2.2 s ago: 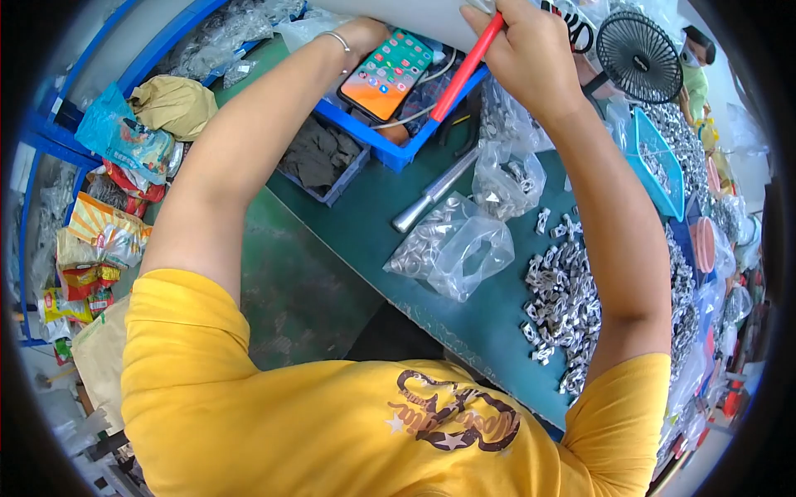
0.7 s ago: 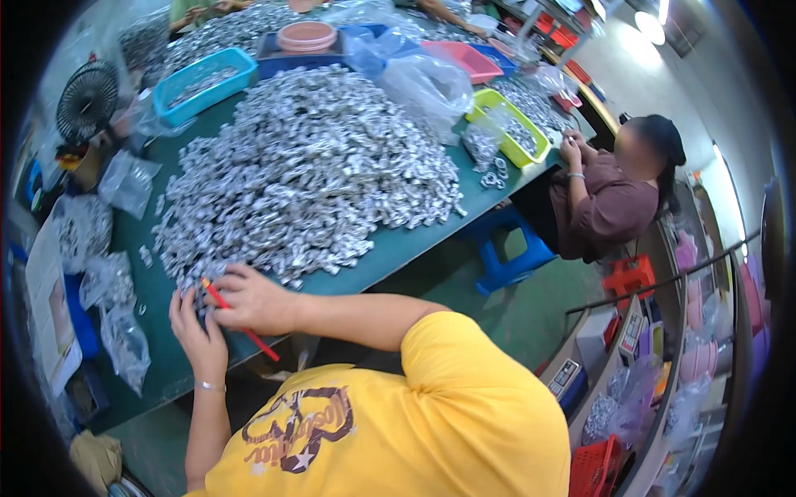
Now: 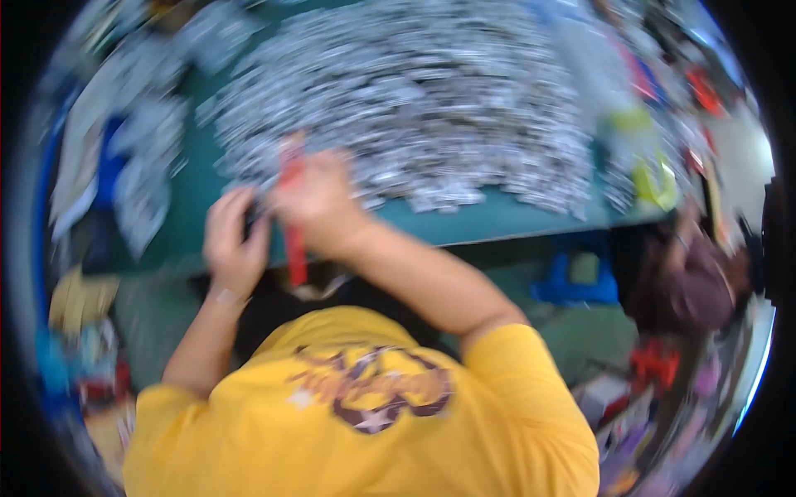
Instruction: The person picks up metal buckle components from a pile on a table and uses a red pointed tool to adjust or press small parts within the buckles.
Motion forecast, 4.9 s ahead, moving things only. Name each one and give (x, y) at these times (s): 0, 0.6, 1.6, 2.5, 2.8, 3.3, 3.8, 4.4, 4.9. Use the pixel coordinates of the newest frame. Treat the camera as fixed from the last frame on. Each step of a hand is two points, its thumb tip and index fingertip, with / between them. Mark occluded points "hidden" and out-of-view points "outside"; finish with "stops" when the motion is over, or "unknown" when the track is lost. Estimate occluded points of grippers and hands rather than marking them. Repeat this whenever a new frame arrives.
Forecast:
red pencil: (292, 214) (348, 186) (346, 199) (388, 309) (426, 328) (389, 289) (368, 267) (469, 291) (403, 214)
open woven sack: (317, 281) (317, 281) (317, 281) (316, 277) (315, 277) (315, 279) (323, 275) (325, 284) (283, 294)
left hand: (260, 214)/(252, 190) (246, 213)/(236, 190) (263, 220)/(261, 209) (302, 288)/(301, 280) (340, 269)/(345, 246) (314, 244)/(316, 235) (278, 257)/(278, 246) (311, 275)/(307, 257) (316, 304)/(315, 295)
right hand: (282, 213)/(289, 207) (326, 157)/(322, 158) (334, 183)/(337, 179) (367, 314)/(370, 304) (401, 330)/(393, 316) (335, 222)/(333, 204) (379, 233)/(378, 219) (416, 289)/(446, 284) (403, 206)/(392, 207)

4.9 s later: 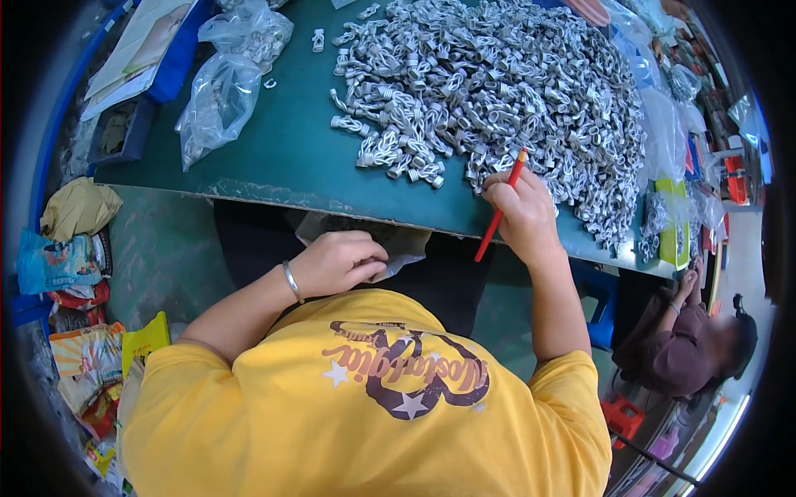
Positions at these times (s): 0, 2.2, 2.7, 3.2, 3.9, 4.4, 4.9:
red pencil: (500, 206) (636, 268) (622, 245) (578, 220) (524, 199) (511, 183) (348, 56)
right hand: (499, 199)/(494, 196) (621, 187)/(636, 209) (603, 163)/(619, 183) (556, 153)/(574, 171) (499, 149)/(520, 164) (480, 142)/(503, 152) (342, 52)/(352, 39)

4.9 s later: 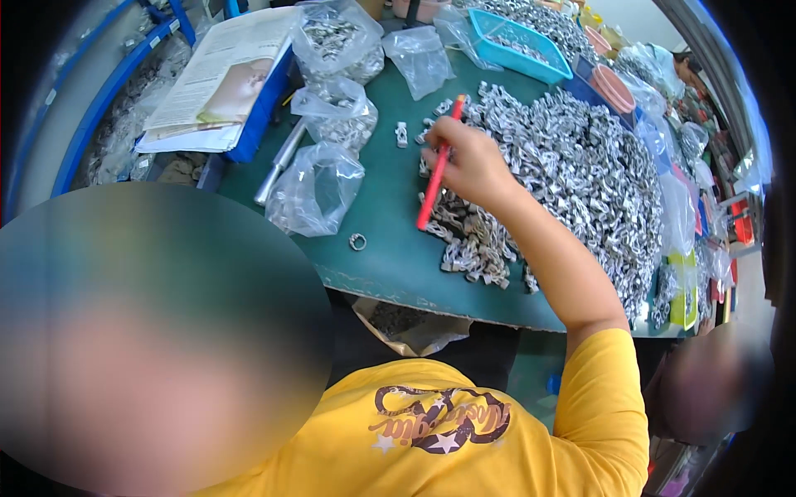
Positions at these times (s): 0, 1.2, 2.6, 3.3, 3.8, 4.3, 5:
red pencil: (442, 163) (444, 145) (525, 304) (522, 304) (520, 304) (510, 352) (500, 351)
twisted metal buckle: hidden hidden hidden hidden (504, 285) (494, 303) (476, 334)
right hand: (436, 157)/(447, 147) (434, 149)/(436, 131) (517, 289)/(532, 292) (514, 292)/(521, 287) (511, 293)/(525, 292) (486, 340)/(516, 335) (475, 341)/(502, 340)

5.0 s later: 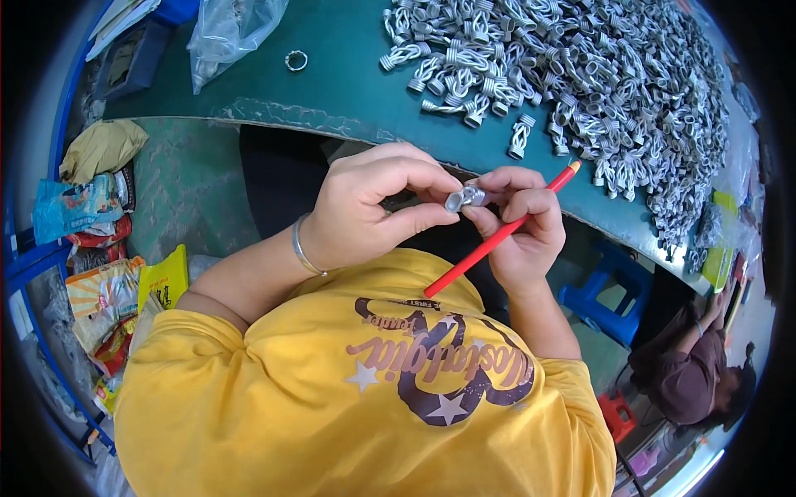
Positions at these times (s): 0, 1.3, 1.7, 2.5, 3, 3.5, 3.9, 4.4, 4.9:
red pencil: (502, 231) hidden (549, 184) (542, 231) (511, 232) (527, 247) (511, 248) (515, 192) (530, 225)
twisted metal buckle: (521, 135) (521, 135) (521, 135) (467, 175) (461, 196) (468, 202) (442, 190) hidden hidden
twisted metal buckle: (442, 107) (442, 107) (442, 107) (442, 107) (442, 107) (442, 107) (442, 107) (469, 122) (465, 173)
left hand: (443, 208)/(452, 181) (410, 95)/(405, 87) (430, 117)/(435, 106) (445, 188)/(454, 157) (443, 219)/(448, 182) (436, 208)/(444, 184) (418, 193)/(422, 169) (425, 163)/(430, 111) (435, 181)/(445, 153)

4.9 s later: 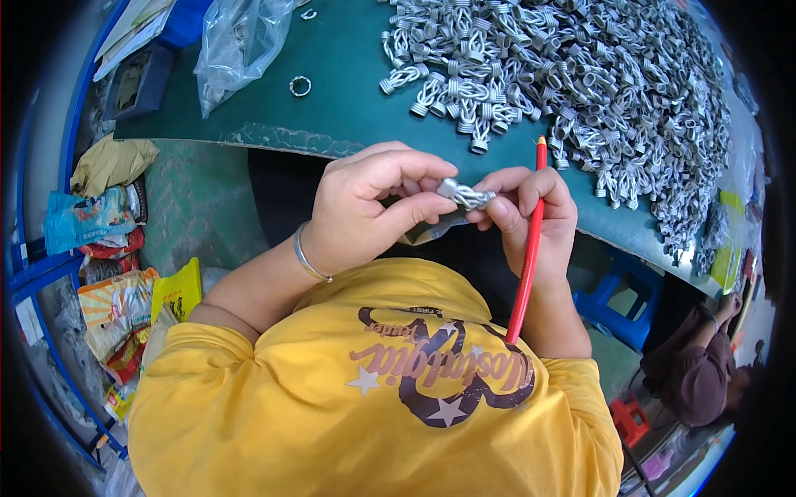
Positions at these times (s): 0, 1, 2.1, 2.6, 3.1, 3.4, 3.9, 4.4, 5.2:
red pencil: (531, 241) (515, 241) (515, 242) (518, 260) (533, 174) (525, 232) (513, 238) (517, 246) (528, 174)
twisted metal buckle: (464, 195) (437, 203) hidden hidden hidden hidden hidden hidden hidden
twisted metal buckle: (481, 134) (481, 134) (466, 201) (460, 209) hidden hidden hidden hidden hidden
twisted metal buckle: hidden hidden (515, 134) (515, 134) (516, 142) (461, 183) (453, 196) (463, 199) hidden
left hand: (437, 201)/(446, 174) (424, 206)/(426, 181) (442, 210)/(453, 186) (432, 212)/(435, 188) (431, 209)/(435, 187) (438, 202)/(441, 155) (441, 206)/(442, 175) (440, 214)/(440, 189) (419, 194)/(425, 164)
right hand: (492, 197)/(522, 207) (466, 205)/(511, 213) (476, 207)/(513, 218) (463, 233)/(520, 236) (514, 152)/(525, 156) (500, 178)/(528, 189) (484, 193)/(506, 197) (477, 214)/(523, 219) (512, 146)/(532, 156)

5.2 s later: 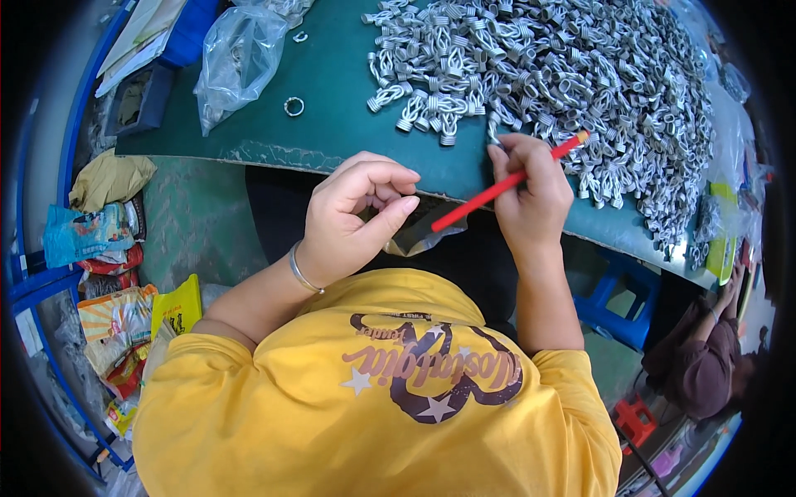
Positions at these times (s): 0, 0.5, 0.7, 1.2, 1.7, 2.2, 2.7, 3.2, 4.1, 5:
red pencil: (510, 181) (510, 242) (505, 244) (493, 249) (493, 257) (494, 254) (490, 248) (476, 166) (524, 221) (494, 245)
twisted metal buckle: (495, 130) (444, 201) (443, 205) (444, 209) (438, 216) (437, 216) (435, 215) hidden hidden hidden
twisted metal buckle: hidden hidden hidden hidden hidden hidden hidden hidden (460, 181) (428, 211)
left hand: (406, 205)/(410, 176) (427, 213)/(427, 190) (428, 212)/(430, 189) (430, 223)/(430, 197) (419, 223)/(420, 200) (418, 228)/(417, 203) (420, 230)/(412, 207) (407, 219)/(413, 199) (443, 190)/(447, 163) (419, 218)/(419, 195)
right hand: (493, 156)/(512, 163) (479, 192)/(504, 205) (475, 198)/(499, 206) (455, 224)/(498, 224) (443, 237)/(501, 237) (447, 231)/(499, 233) (446, 227)/(491, 230) (451, 145)/(478, 138) (487, 179)/(517, 186) (452, 208)/(494, 217)

